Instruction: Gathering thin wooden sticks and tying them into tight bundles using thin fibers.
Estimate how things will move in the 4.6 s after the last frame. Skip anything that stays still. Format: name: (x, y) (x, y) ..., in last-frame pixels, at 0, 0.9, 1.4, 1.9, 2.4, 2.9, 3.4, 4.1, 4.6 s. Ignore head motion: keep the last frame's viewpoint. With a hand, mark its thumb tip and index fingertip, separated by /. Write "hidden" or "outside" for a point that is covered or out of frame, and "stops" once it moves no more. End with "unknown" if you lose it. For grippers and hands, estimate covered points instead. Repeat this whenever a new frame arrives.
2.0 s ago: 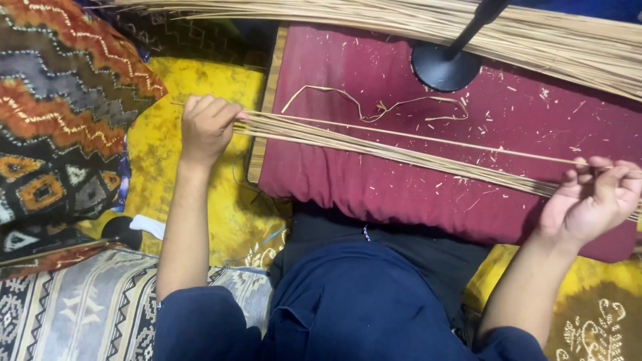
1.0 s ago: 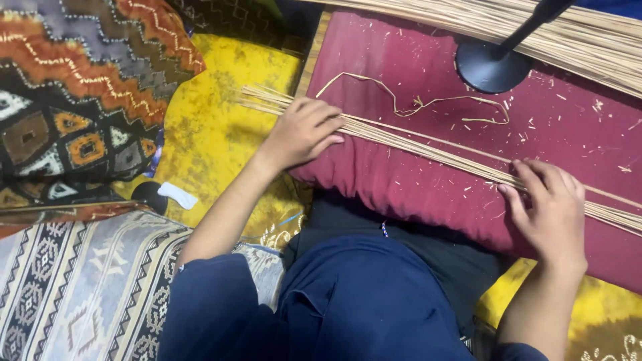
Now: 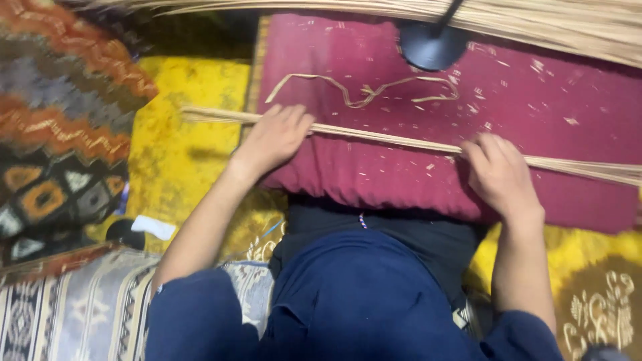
small bundle of thin wooden sticks: (416, 144) (441, 148) (451, 142) (457, 144) (457, 145) (455, 145) (452, 146) (454, 146) (458, 149)
single thin wooden stick: hidden hidden hidden hidden hidden (582, 6) outside outside (620, 54)
left hand: (304, 129)/(306, 118) (308, 129)/(292, 127) (312, 129)/(321, 115) (313, 130)/(329, 113) (320, 134)/(326, 109) (318, 135)/(322, 109) (317, 137)/(321, 109) (380, 134)/(389, 117) (430, 136)/(441, 108)
right hand: (471, 156)/(466, 145) (483, 151)/(493, 157) (483, 149)/(484, 136) (572, 44)/(577, 28) (584, 35)/(589, 24) (611, 37)/(605, 27) (640, 17)/(640, 8) outside/(637, 30) (583, 75)/(587, 74)

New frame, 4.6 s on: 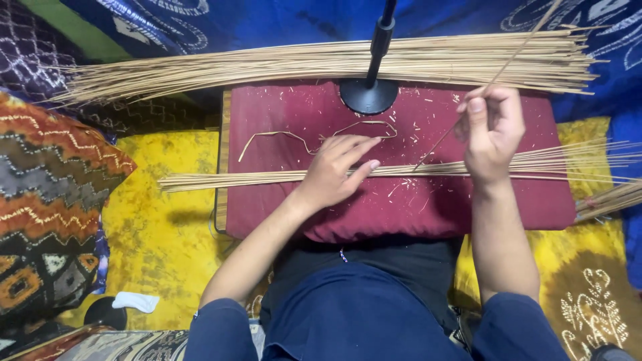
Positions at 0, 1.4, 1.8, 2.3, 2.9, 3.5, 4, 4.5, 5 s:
small bundle of thin wooden sticks: (399, 170) (390, 167) (358, 171) (362, 175) (362, 176) (368, 180) (370, 178) (363, 183) (364, 180)
single thin wooden stick: (494, 80) (395, 154) hidden hidden hidden hidden hidden hidden hidden
left hand: (375, 164)/(378, 140) (220, 174)/(223, 164) (197, 174)/(203, 165) (271, 176)/(268, 159) (284, 181)/(282, 170) (290, 181)/(281, 175) (280, 186)/(254, 177) (261, 194)/(241, 186) (239, 199)/(216, 195)
right hand: (474, 99)/(478, 98) (488, 143)/(485, 141) (472, 153)/(464, 158) (417, 180)/(427, 147) (406, 175)/(401, 168) (404, 182)/(404, 174) (436, 171)/(441, 175) (393, 185)/(408, 182) (416, 180)/(436, 174)

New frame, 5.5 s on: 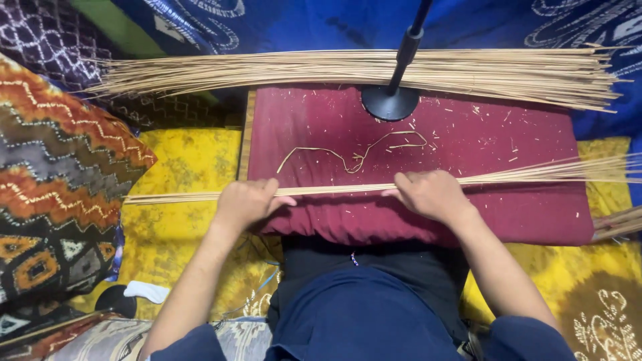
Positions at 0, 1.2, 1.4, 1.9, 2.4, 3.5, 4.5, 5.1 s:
small bundle of thin wooden sticks: (376, 188) (406, 186) (406, 188) (394, 190) (385, 189) (360, 193) (356, 191) (356, 188)
thin pale fiber strip: (356, 168) (356, 168) (356, 168) (356, 168) (353, 173) (301, 164) (277, 157) (263, 164)
left hand: (288, 201)/(266, 193) (267, 192)/(236, 193) (272, 193)/(240, 194) (278, 176)/(262, 166) (281, 160)/(280, 159) (193, 172)/(194, 171) (177, 169)/(184, 168) (182, 169)/(185, 168)
right hand: (393, 191)/(408, 186) (462, 188)/(486, 189) (459, 187)/(484, 189) (426, 193)/(439, 193) (396, 195)/(399, 176) (226, 167)/(219, 160) (203, 193)/(204, 169) (214, 189)/(219, 180)

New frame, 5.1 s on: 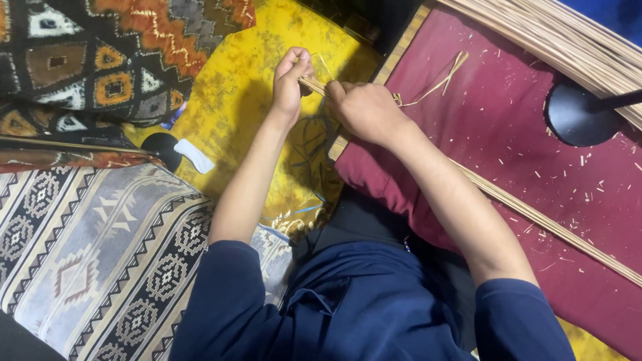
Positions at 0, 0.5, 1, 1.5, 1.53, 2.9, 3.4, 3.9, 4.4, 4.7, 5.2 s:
small bundle of thin wooden sticks: (487, 188) (495, 189) (508, 204) (505, 198) (505, 198) (510, 202) (499, 187) (608, 203) outside outside outside
thin pale fiber strip: (401, 103) (408, 97) (438, 110) (452, 125) (452, 125) (403, 148) (389, 136) (404, 164) (506, 204) (560, 226) (545, 213)
left hand: (305, 57)/(308, 58) (318, 102)/(320, 106) (352, 106)/(344, 109) (377, 109)/(370, 110) (378, 109)/(371, 109) (287, 113)/(287, 112) (287, 109)/(290, 112) (342, 116)/(348, 121) (484, 131)/(487, 138) (584, 159)/(582, 166) (605, 180)/(595, 180)
right hand: (333, 101)/(344, 94) (342, 101)/(350, 91) (364, 107)/(372, 98) (387, 115)/(389, 111) (388, 115)/(390, 111) (464, 174)/(469, 164) (541, 247)/(618, 247) outside outside (590, 224)/outside (625, 217)/(599, 191)

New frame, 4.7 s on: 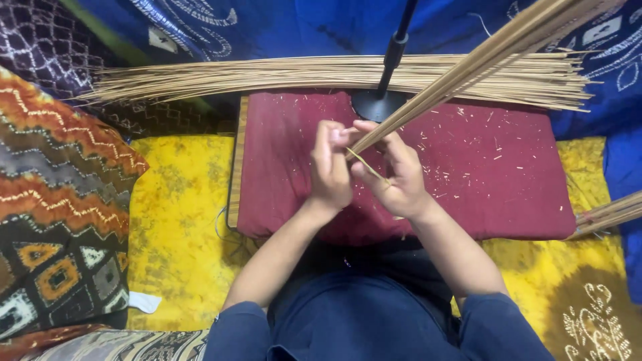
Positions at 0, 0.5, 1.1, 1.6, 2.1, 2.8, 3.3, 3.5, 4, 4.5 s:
small bundle of thin wooden sticks: (431, 97) (409, 78) (428, 83) (444, 90) (477, 111) (442, 129) (421, 177) (412, 176) (382, 173) (385, 178)
thin pale fiber strip: (381, 178) (378, 175) (369, 175) (368, 175) (386, 178) (408, 198) (338, 211) (338, 217) (325, 224) (324, 224)
left hand: (335, 135)/(346, 138) (361, 138)/(373, 140) (359, 148)/(368, 147) (357, 152)/(370, 148) (360, 145)/(374, 152) (328, 140)/(341, 149) (296, 160)/(298, 162) (305, 165)/(302, 161) (271, 169)/(265, 159) (280, 168)/(275, 161)
right hand: (348, 170)/(355, 120) (368, 153)/(355, 147) (364, 158)/(355, 158) (363, 159)/(357, 160) (378, 154)/(374, 162) (413, 183)/(399, 144) (364, 230)/(361, 215) (362, 219)/(361, 200) (363, 175)/(357, 160) (333, 166)/(322, 164)

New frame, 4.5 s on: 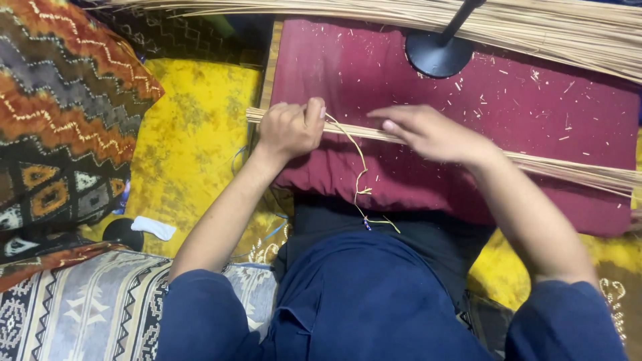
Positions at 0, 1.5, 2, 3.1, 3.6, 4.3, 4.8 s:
small bundle of thin wooden sticks: (441, 145) (449, 157) (448, 151) (454, 164) (456, 165) (483, 162) (455, 151)
thin pale fiber strip: (359, 186) (361, 156) (373, 139) (342, 132) (339, 138) (358, 130) (351, 140)
left hand: (320, 115)/(314, 106) (327, 118)/(318, 117) (323, 117)/(317, 118) (327, 127)/(324, 130) (332, 123)/(331, 134) (334, 145)/(316, 137) (334, 143)/(311, 134)
right hand: (388, 123)/(372, 119) (347, 119)/(359, 117) (338, 170)/(330, 161) (341, 117)/(340, 121) (342, 163)/(344, 162) (345, 154)/(348, 155) (395, 127)/(389, 111)

